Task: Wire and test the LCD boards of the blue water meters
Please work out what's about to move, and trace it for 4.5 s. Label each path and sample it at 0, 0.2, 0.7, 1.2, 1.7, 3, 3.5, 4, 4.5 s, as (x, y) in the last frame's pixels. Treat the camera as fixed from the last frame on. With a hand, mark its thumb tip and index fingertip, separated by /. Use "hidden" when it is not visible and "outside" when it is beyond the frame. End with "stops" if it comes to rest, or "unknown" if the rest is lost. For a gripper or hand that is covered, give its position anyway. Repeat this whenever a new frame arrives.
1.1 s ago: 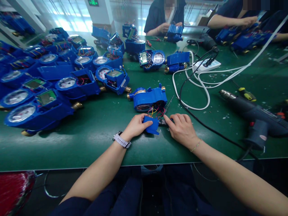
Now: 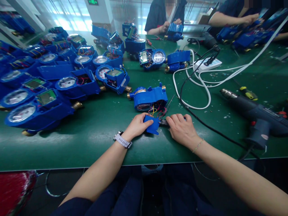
blue-handled cutting pliers: (165, 122) (165, 123) (164, 122) (164, 122) (181, 124) (170, 122) (168, 123) stops
right hand: (171, 124)/(169, 121) (171, 124)/(170, 124) (170, 123)/(169, 125) (170, 126)/(168, 126) (174, 123)/(180, 122) (170, 125)/(168, 116) stops

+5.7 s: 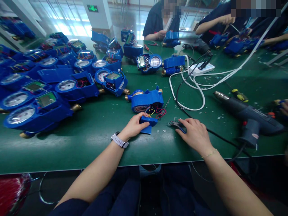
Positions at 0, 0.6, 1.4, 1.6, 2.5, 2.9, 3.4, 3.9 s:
small blue plastic board holder: (148, 124) (150, 126) (151, 126) (151, 126) (151, 127) (152, 127) (153, 127) (156, 127)
blue-handled cutting pliers: (178, 125) (184, 126) stops
right hand: (177, 128)/(178, 120) (161, 122)/(159, 119) (159, 119)/(159, 120) (159, 119)/(159, 121) (162, 117)/(159, 121) (166, 120)/(166, 121) (211, 113)/(209, 114) unknown

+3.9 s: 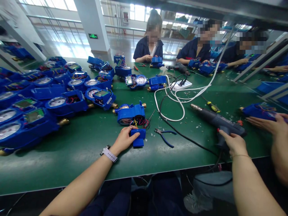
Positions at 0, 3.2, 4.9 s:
gray heat gun: hidden (211, 171) (230, 164)
left hand: (138, 133)/(137, 130) (104, 122)/(113, 122) unknown

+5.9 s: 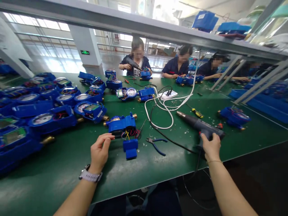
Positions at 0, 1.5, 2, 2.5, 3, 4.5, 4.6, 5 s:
gray heat gun: (203, 127) (194, 128) stops
left hand: (109, 138)/(113, 138) (131, 143)/(133, 139) (133, 141)/(133, 140) (133, 142)/(134, 143) (129, 142)/(130, 146) (135, 142)/(134, 142) stops
right hand: (202, 131)/(208, 129) (137, 137)/(133, 142) (133, 144)/(132, 142) (134, 139)/(134, 144) (137, 137)/(134, 140) unknown

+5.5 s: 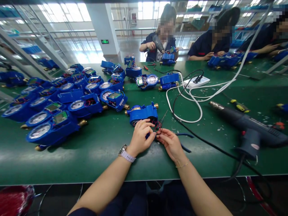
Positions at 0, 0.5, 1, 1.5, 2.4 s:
right hand: (160, 134)/(159, 130) (158, 135)/(159, 133) (159, 134)/(156, 134) (155, 137)/(155, 137) (156, 137)/(156, 138)

